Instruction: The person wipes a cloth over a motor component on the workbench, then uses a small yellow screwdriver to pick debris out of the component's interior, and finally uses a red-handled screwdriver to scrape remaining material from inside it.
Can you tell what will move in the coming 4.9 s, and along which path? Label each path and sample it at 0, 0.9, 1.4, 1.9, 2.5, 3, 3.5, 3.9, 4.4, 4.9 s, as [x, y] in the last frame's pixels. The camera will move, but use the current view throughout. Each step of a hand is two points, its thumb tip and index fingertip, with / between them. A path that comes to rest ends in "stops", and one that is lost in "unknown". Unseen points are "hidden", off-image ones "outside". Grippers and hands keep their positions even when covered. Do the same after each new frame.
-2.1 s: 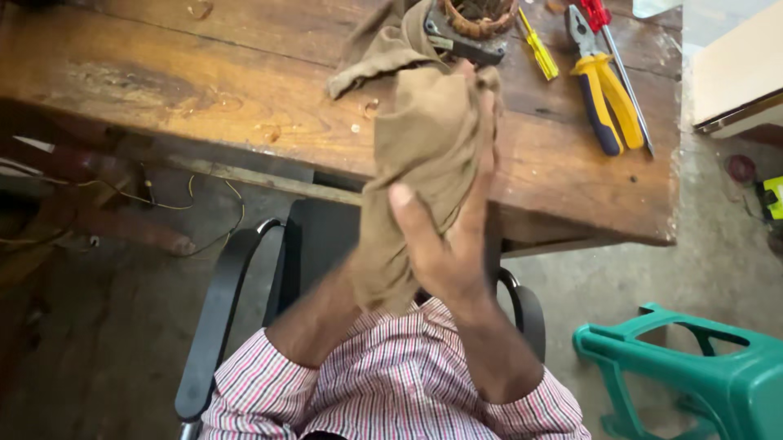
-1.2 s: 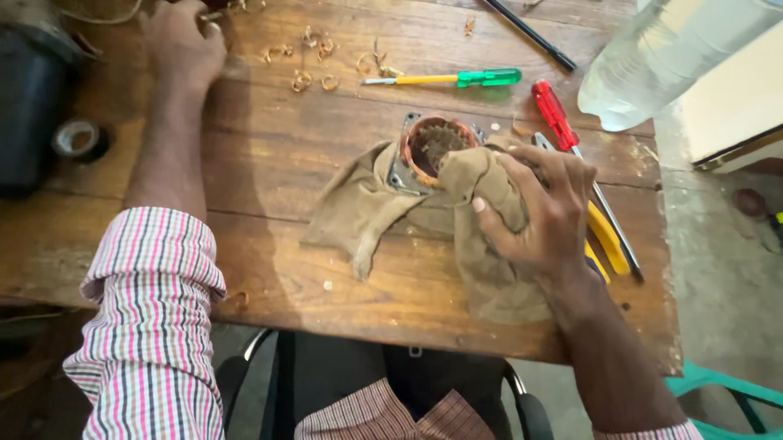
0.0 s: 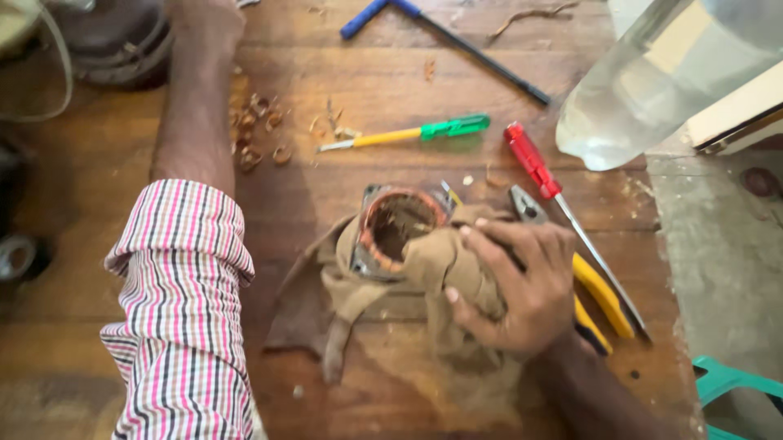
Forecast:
brown cloth: [459, 287] [459, 287] [461, 283] [462, 279] [446, 279] [449, 269] [442, 278] [441, 277] [448, 276] [459, 266]
green-handled screwdriver with yellow shaft: [410, 134] [410, 134] [410, 134] [410, 134] [410, 134] [410, 134] [410, 134] [416, 119] [394, 84] hidden
blue-handled T-wrench: [447, 37] [447, 37] [447, 37] [447, 37] [456, 24] [459, 41] [445, 106] [440, 106] [416, 74] hidden
small thin metal tool: [246, 4] [221, 135] hidden hidden hidden hidden hidden hidden hidden hidden
left hand: [252, 23]/[227, 22] [182, 165]/[174, 148] unknown
right hand: [452, 288]/[470, 233] [459, 270]/[475, 224] unknown

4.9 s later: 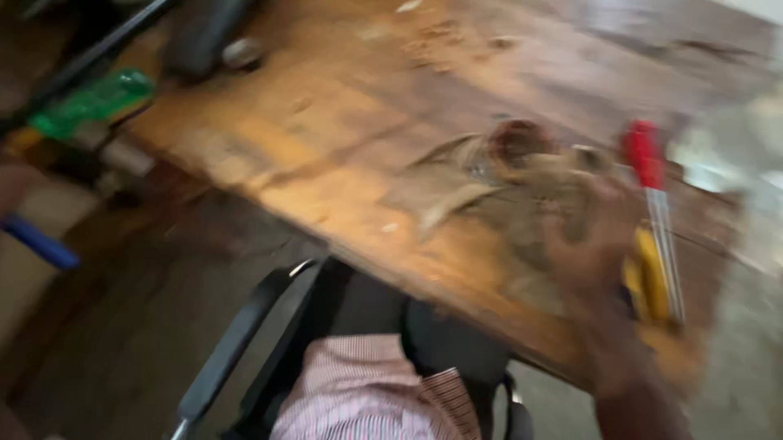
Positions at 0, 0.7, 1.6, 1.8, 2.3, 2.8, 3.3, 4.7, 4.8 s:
brown cloth: [544, 220] [552, 224] [576, 311] [566, 285] [583, 305] [466, 202] [602, 249] [467, 284] [444, 239]
bunch of copper wire scraps: [438, 46] [438, 46] [447, 30] [448, 44] [461, 56] stops
left hand: [316, 146]/[312, 129] [357, 204]/[358, 186] [449, 54]/[447, 2] [444, 63]/[448, 33] [519, 262]/[538, 207] [436, 224]/[487, 207] [511, 307]/[537, 223] [434, 317]/[454, 322] [419, 296]/[444, 283]
right hand: [555, 211]/[584, 179] [563, 212]/[589, 194] [603, 302]/[646, 282] [555, 304]/[582, 282] [578, 325]/[587, 302] [422, 261]/[486, 201] [634, 266]/[596, 214] [414, 316]/[405, 323] [454, 308]/[449, 294]

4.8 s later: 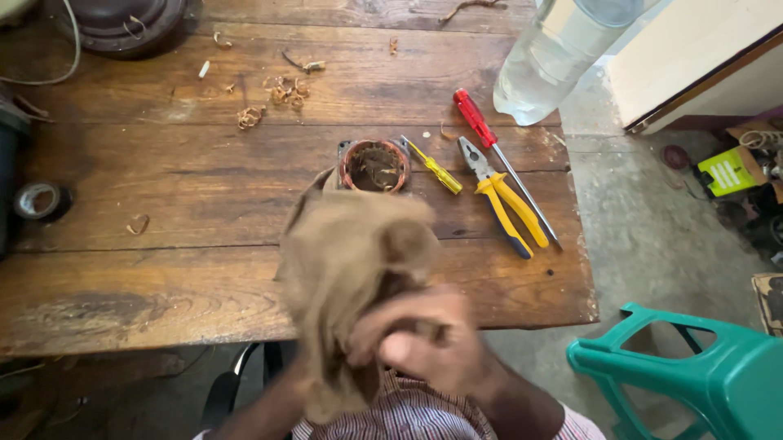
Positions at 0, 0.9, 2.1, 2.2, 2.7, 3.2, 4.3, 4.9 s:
brown cloth: [349, 275] [339, 252] [435, 226] stops
left hand: [357, 329]/[374, 300] [353, 236]/[342, 193] unknown
right hand: [377, 350]/[370, 333] [487, 318]/[436, 249] [422, 245]/[421, 213] stops

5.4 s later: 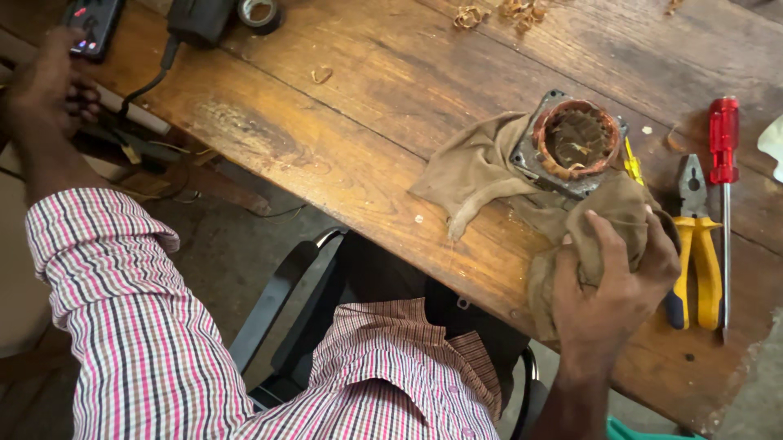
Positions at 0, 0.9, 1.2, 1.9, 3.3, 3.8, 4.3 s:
left hand: [81, 25]/[92, 77] [69, 12]/[90, 77] [80, 18]/[92, 75] [62, 2]/[79, 53] outside/[80, 61] outside/[69, 43] outside/[74, 50]

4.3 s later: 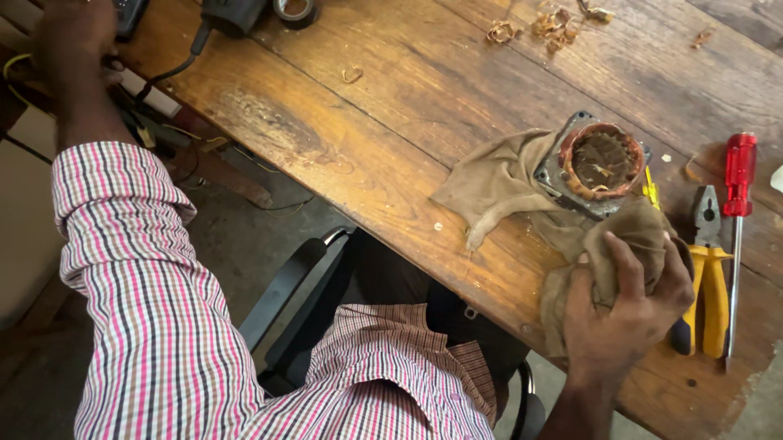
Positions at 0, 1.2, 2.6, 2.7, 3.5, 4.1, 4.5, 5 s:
brown cloth: [613, 258] [611, 259] [640, 281] [659, 291] [610, 297] stops
small yellow screwdriver: [651, 188] [651, 188] [651, 188] [651, 188] [650, 190] [649, 191] [756, 180] [688, 213]
left hand: outside/[99, 27] outside/[112, 49] [301, 37]/[292, 25] [392, 98]/[381, 80] [561, 224]/[592, 186] [558, 221]/[586, 186] [560, 219]/[578, 191] [567, 209]/[583, 183]
right hand: [583, 267]/[608, 245] [586, 268]/[607, 244] [624, 280]/[653, 263] [632, 277]/[663, 262] [625, 202]/[624, 184] [643, 204]/[667, 190] [727, 187]/[753, 174] [722, 194]/[711, 216]

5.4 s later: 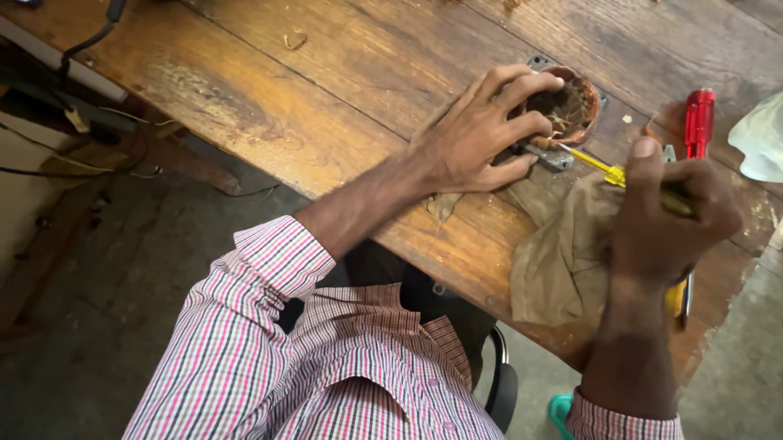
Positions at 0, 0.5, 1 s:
left hand: [528, 162]/[537, 134] [538, 157]/[541, 134] [543, 157]/[540, 133]
right hand: [652, 160]/[647, 189] [633, 165]/[630, 186] [630, 169]/[628, 192]

